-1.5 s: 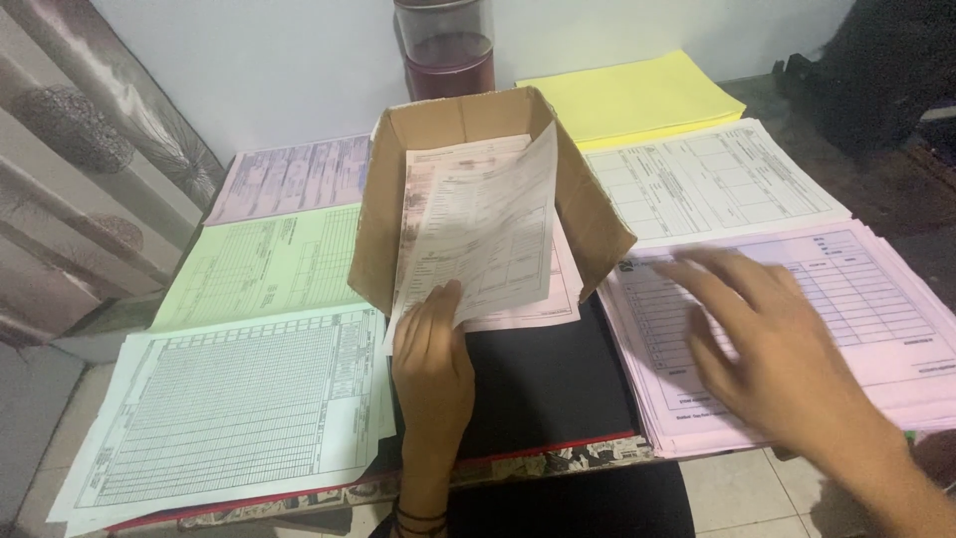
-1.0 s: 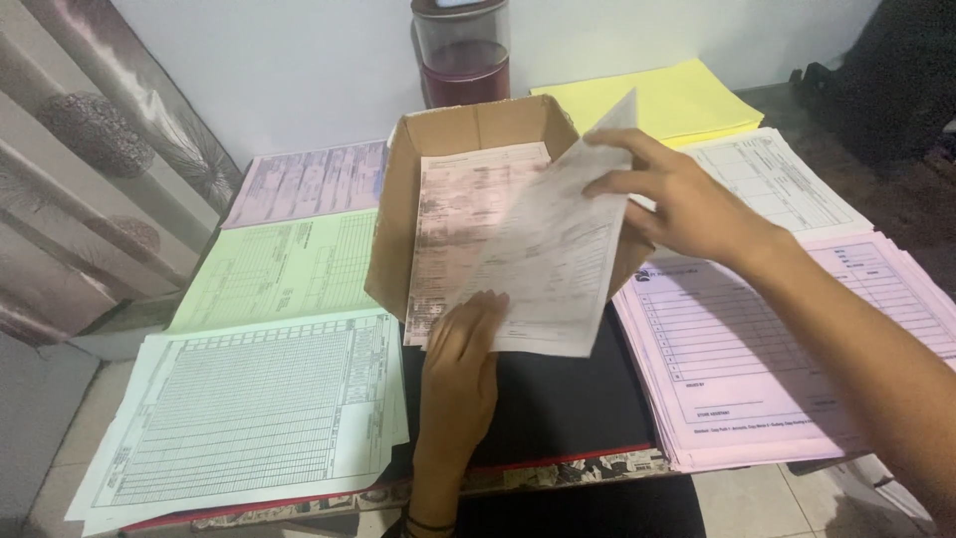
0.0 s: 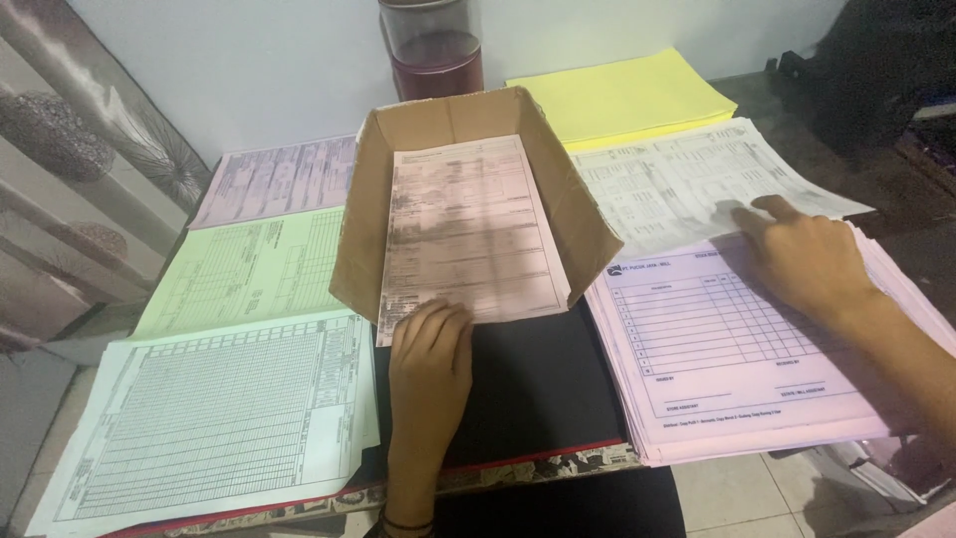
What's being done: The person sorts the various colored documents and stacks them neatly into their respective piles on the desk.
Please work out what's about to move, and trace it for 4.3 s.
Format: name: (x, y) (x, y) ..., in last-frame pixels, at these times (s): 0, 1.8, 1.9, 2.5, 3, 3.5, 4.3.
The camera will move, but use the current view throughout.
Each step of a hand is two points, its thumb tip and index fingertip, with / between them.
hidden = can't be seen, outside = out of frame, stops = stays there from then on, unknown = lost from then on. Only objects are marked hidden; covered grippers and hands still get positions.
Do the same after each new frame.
smudged pink form: (469, 227) hidden (827, 303) (774, 327) stops
white three-section form: hidden (478, 224) (478, 224) (478, 224) (478, 224) (484, 232) (476, 244)
left hand: (468, 327)/(470, 316) (490, 331)/(481, 307) (487, 332)/(483, 308) (454, 342)/(480, 305) (466, 327)/(476, 311) (459, 324)/(467, 310) (453, 323)/(461, 302)

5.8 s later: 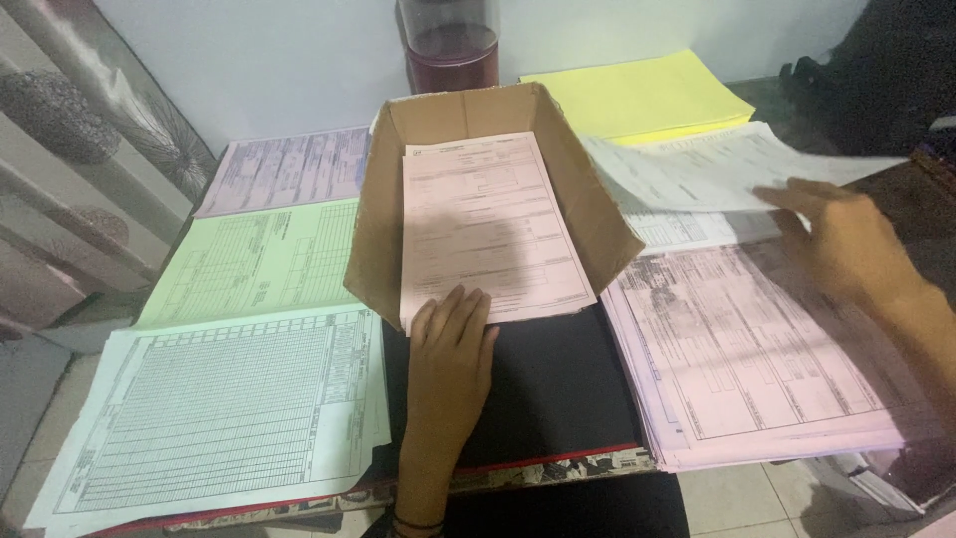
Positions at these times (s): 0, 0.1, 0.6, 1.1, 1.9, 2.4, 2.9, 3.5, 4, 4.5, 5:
white three-section form: (724, 172) (720, 183) (718, 180) (769, 184) stops
lightly printed pink form: (488, 227) (488, 227) (488, 227) (488, 227) (535, 252) (677, 191) (819, 309) (820, 343) stops
white grid form: hidden hidden hidden hidden (488, 221) (488, 221) (488, 221) (488, 221) (504, 230) (504, 237) (498, 240)
left hand: (493, 331)/(490, 299) (492, 327)/(487, 298) (493, 328)/(489, 298) (468, 332)/(482, 298) (475, 333)/(488, 316) (495, 328)/(504, 319) (498, 329)/(493, 300) (486, 333)/(497, 305) (491, 326)/(499, 319) (491, 323)/(491, 332) (486, 330)/(491, 316)
right hand: (781, 219)/(758, 190) (762, 238)/(748, 201) (727, 221)/(714, 204) (718, 260)/(696, 207) (622, 236)/(591, 176) (768, 223)/(728, 212) (888, 408)/(883, 371) (871, 465)/(819, 405) (864, 472)/(816, 394) (858, 467)/(857, 380) (785, 391)/(785, 376)

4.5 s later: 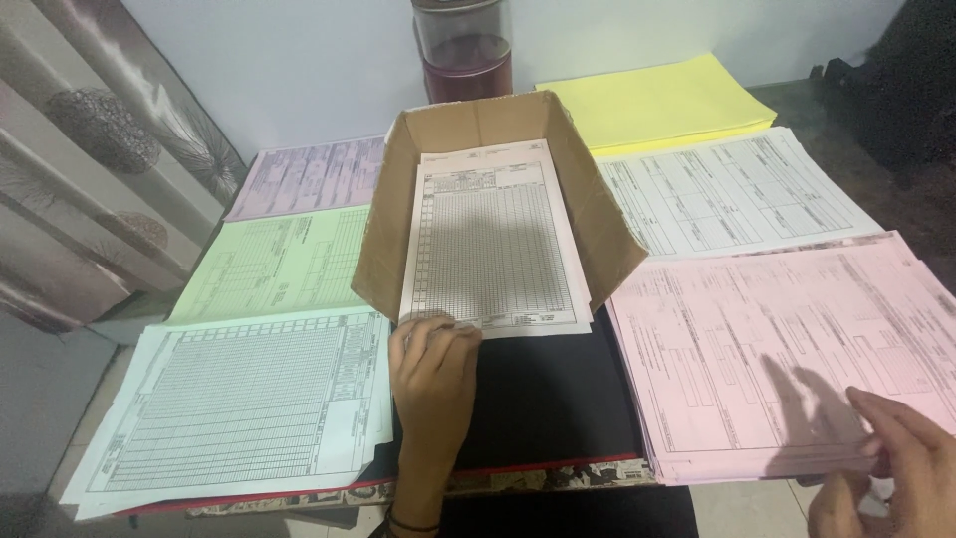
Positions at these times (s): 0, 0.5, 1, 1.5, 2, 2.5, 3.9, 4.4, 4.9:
white grid form: (491, 247) (486, 249) (482, 248) (481, 250) (493, 257) (540, 227) (711, 202) (722, 223) (722, 223)
pink form with tables: hidden hidden hidden hidden (394, 236) (394, 236) (474, 256) (516, 276) (788, 257)
left hand: (479, 330)/(478, 339) (476, 337)/(480, 323) (480, 338)/(482, 313) (476, 332)/(479, 302) (459, 333)/(467, 303) (470, 344)/(478, 311) (463, 351)/(482, 312) (451, 355)/(469, 328) (497, 349)/(484, 313)
right hand: (855, 492)/(855, 400) (775, 408)/(775, 392) (803, 420)/(750, 417) (801, 417)/(758, 421) (647, 343)/(629, 282) (627, 193)/(607, 190) (734, 264)/(736, 256) (627, 266)/(586, 203) (919, 330)/(876, 290)

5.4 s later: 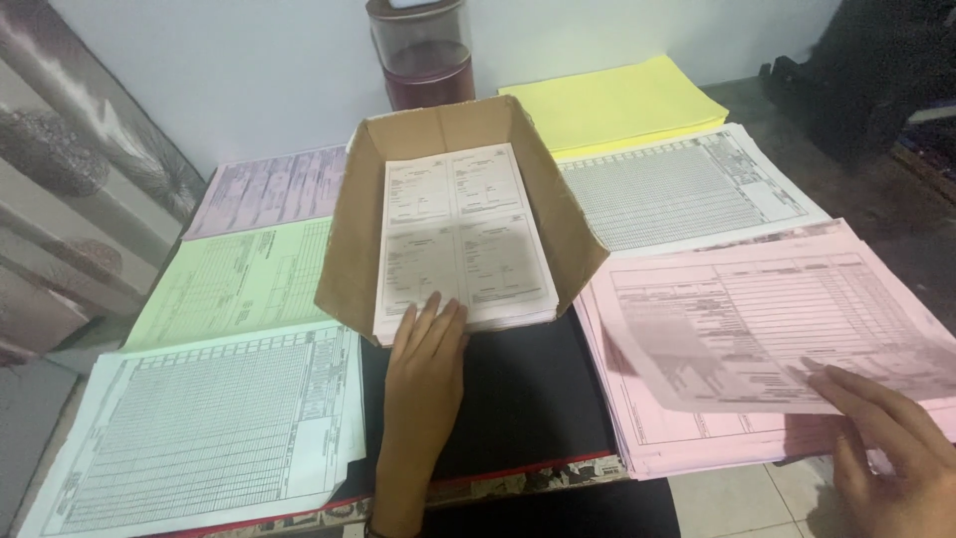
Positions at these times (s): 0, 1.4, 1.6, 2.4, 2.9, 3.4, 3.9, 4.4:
pink form with tables: (777, 332) (724, 346) stops
white four-panel form: (460, 232) (453, 247) (471, 250) (603, 166) (696, 203) (681, 197) (694, 194) (694, 194)
densely printed pink form: hidden (413, 253) (413, 253) (413, 253) (413, 253) (413, 253) (437, 254) (469, 264)
left hand: (462, 340)/(465, 311) (446, 329)/(450, 306) (429, 336)/(438, 310) (471, 341)/(458, 300) (455, 352)/(471, 317) (455, 351)/(470, 322) (446, 343)/(464, 325) (446, 347)/(453, 329)
right hand: (856, 427)/(820, 380) (745, 419)/(711, 376) (707, 381)/(676, 339) (724, 159)/(660, 111) (772, 234)/(753, 208) (709, 250)/(695, 225) (691, 253)/(673, 214) (609, 252)/(573, 195)

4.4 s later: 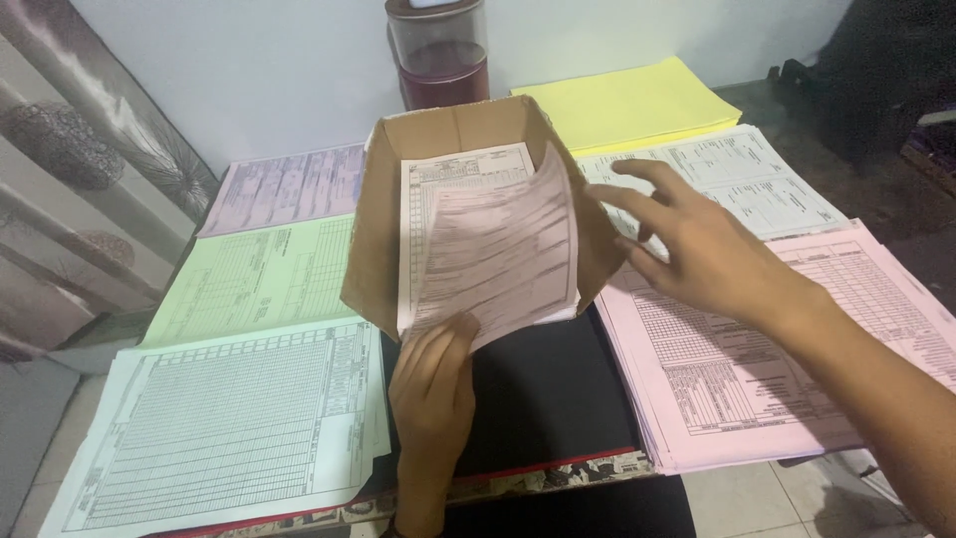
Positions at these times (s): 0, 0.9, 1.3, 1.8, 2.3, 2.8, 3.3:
densely printed pink form: (500, 257) (810, 298) (786, 330) stops
white grid form: (448, 172) (448, 172) (448, 172) (448, 172) (484, 241) (482, 244) (484, 255)
left hand: (463, 344)/(470, 327) (495, 347)/(496, 335) (495, 342)/(489, 310) (489, 342)/(489, 313) (481, 340)/(486, 325) (470, 342)/(483, 321) (480, 341)/(479, 344)
right hand: (624, 250)/(588, 194) (912, 391)/(894, 356) (852, 424)/(826, 379) (878, 468)/(806, 393) (795, 436)/(778, 385) (755, 415)/(731, 402) (750, 412)/(728, 401)

